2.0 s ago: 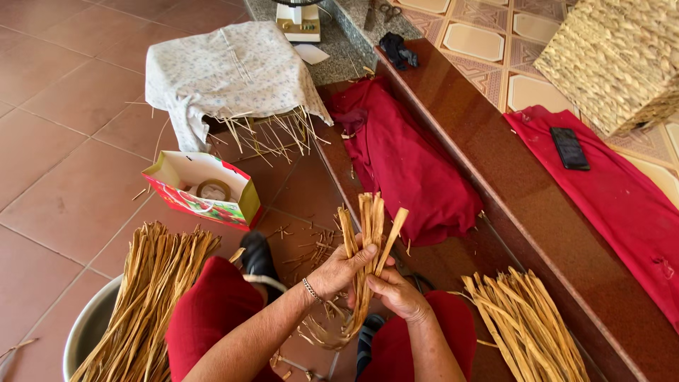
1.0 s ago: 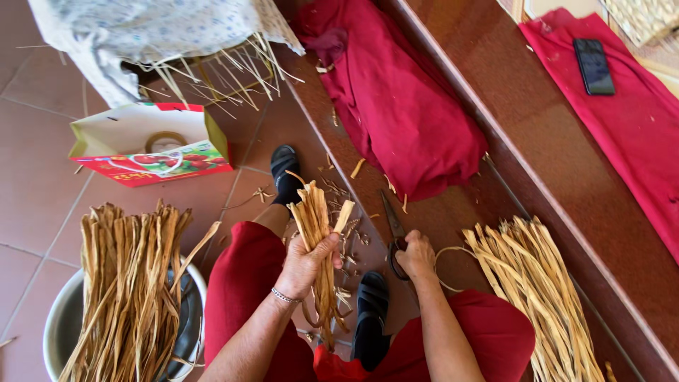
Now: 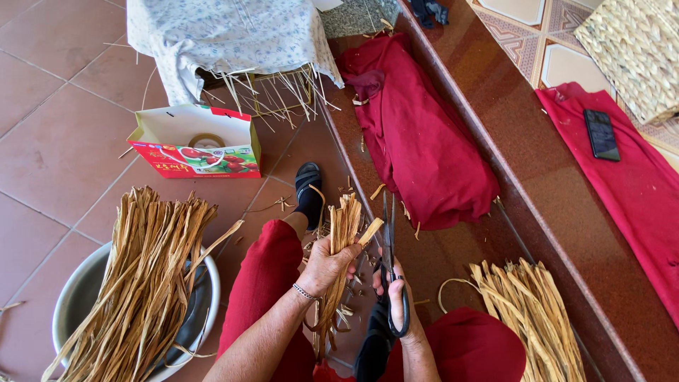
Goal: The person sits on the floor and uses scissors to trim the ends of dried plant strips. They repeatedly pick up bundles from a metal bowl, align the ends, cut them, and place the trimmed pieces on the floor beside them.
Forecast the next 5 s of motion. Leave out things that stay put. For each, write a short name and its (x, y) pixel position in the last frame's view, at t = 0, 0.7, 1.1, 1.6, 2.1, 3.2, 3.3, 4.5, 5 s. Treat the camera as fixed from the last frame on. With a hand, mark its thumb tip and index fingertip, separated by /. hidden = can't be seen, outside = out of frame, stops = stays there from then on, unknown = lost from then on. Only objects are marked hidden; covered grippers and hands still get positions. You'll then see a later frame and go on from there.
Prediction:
black scissors: (389, 265) (392, 272) (392, 271) (392, 275) stops
bundle of dried plant strips: (338, 265) (354, 260) (355, 262) (355, 263) (357, 263) (359, 266) (359, 266) (367, 270) (363, 270)
left hand: (358, 247)/(358, 246) (372, 248)/(371, 247) (371, 244)/(373, 250) (374, 249)/(374, 248) (375, 247)/(376, 247) (378, 247)/(375, 244) (377, 249)/(375, 245) (382, 246)/(381, 249) (381, 253)/(381, 252)
right hand: (401, 280)/(382, 250) (407, 275)/(393, 249) (402, 267)/(390, 259) (412, 279)/(393, 256) (409, 278)/(394, 261) (421, 285)/(396, 260) stops

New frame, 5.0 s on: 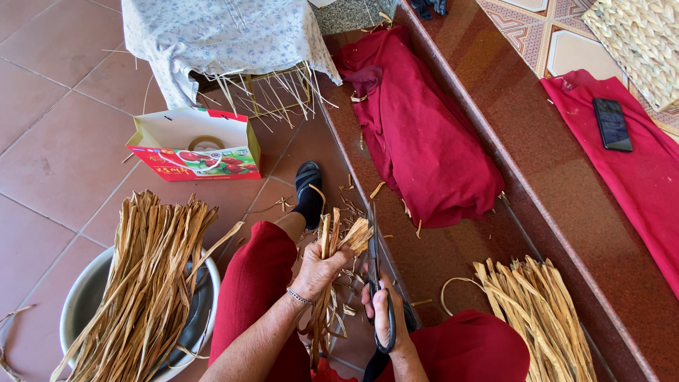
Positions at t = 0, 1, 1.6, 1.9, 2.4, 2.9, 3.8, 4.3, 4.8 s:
left hand: (348, 253)/(349, 253) (350, 249)/(349, 256) (347, 243)/(352, 258) (345, 243)/(351, 261) (348, 250)/(353, 248) (353, 255)/(356, 254) (350, 257)/(337, 231) (352, 253)/(354, 251) (352, 254)/(347, 257)
right hand: (385, 289)/(367, 265) (381, 292)/(368, 262) (382, 282)/(370, 272) (371, 291)/(359, 272) (375, 290)/(371, 267) (373, 287)/(368, 274) (364, 296)/(366, 272) (376, 294)/(363, 271) (379, 291)/(366, 280)

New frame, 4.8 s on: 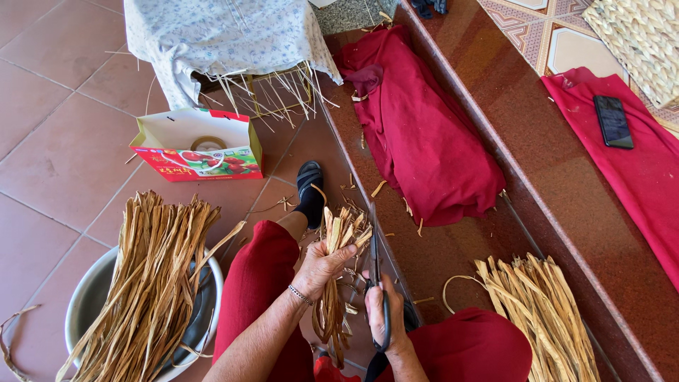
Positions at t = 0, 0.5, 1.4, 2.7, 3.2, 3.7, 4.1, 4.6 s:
black scissors: (376, 278) (404, 256) (419, 264) (419, 264) (419, 264) (413, 261) (408, 259) (402, 273)
bundle of dried plant strips: (333, 274) (324, 270) (302, 258) (242, 318) (258, 333) (267, 326) (260, 326) (267, 331)
left hand: (352, 249)/(347, 252) (348, 257)/(341, 228) (300, 234)/(316, 240) (77, 372)/outside (334, 312)/(328, 266) (316, 274)/(323, 284) (301, 278)/(307, 287) (307, 283)/(316, 287)
right hand: (379, 284)/(366, 274) (394, 265)/(415, 248) (317, 322)/(323, 280) (308, 295)/(311, 292) (320, 300)/(319, 291) (410, 271)/(427, 258) (401, 263)/(421, 253) (409, 293)/(385, 272)

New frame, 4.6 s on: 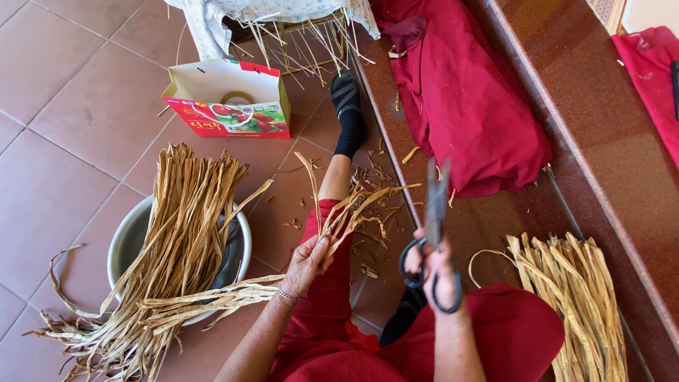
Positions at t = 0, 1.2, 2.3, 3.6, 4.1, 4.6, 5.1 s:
black scissors: (434, 236) (381, 282) (396, 269) (380, 266) (415, 266) (385, 269) (494, 278)
left hand: (326, 237)/(336, 242) (337, 261)/(340, 266) (322, 259)/(323, 263) (299, 250)/(299, 265) (295, 260)/(301, 274) (303, 269)/(301, 285) (324, 259)/(325, 280)
right hand: (446, 255)/(417, 231) (381, 290)/(376, 276) (398, 277)/(389, 257) (398, 268)/(370, 259) (429, 265)/(398, 262) (403, 281)/(371, 263) (500, 287)/(472, 262)

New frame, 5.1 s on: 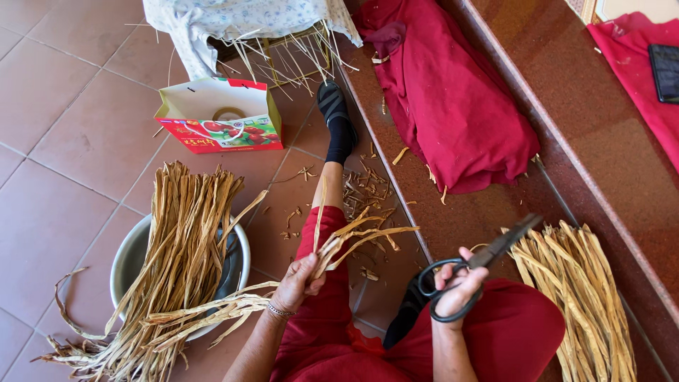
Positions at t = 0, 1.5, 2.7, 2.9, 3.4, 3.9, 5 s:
black scissors: (480, 263) (406, 262) (401, 223) stops
bundle of dried plant strips: (276, 294) (281, 289) (284, 285) (278, 290) (296, 291) (430, 258) outside
left hand: (312, 256)/(315, 277) (331, 273)/(339, 269) (338, 241)/(347, 241) (322, 244)/(334, 250) (355, 264)/(348, 240) (324, 258)/(326, 248) (397, 224)/(399, 216)
right hand: (485, 271)/(459, 250) (410, 268)/(394, 268) (411, 231)/(430, 213) (407, 235)/(423, 222) (361, 254)/(355, 253) (570, 275)/(557, 273) outside

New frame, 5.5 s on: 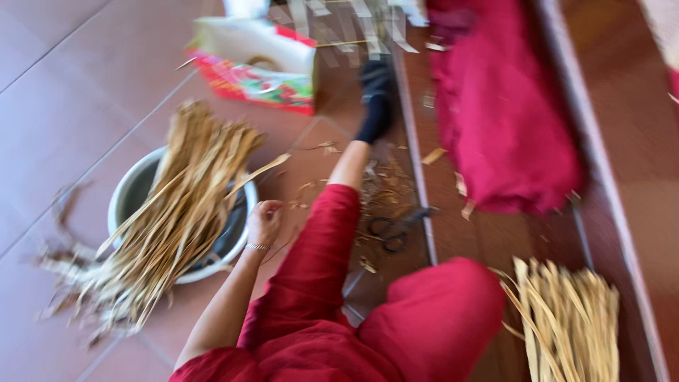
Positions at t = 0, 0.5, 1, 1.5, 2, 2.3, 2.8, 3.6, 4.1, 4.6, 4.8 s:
bundle of dried plant strips: hidden hidden hidden (201, 215) (254, 227) (274, 254) (300, 270) (309, 267) (326, 253) (385, 261) (393, 263)
large pile of dried plant strips: (172, 218) (134, 207) (148, 206) (155, 207) (173, 225) (173, 225) (173, 225) (173, 225) (173, 225) (170, 217) (167, 216)
left hand: (285, 202)/(283, 198) (211, 175)/(185, 162) (225, 174)/(204, 161) (233, 167)/(220, 159) (282, 218)/(285, 212) (312, 245)/(321, 235) (333, 265)/(337, 257) (349, 251)/(351, 240) (312, 258)/(317, 246) (184, 262)/(178, 235) (172, 276)/(169, 237)

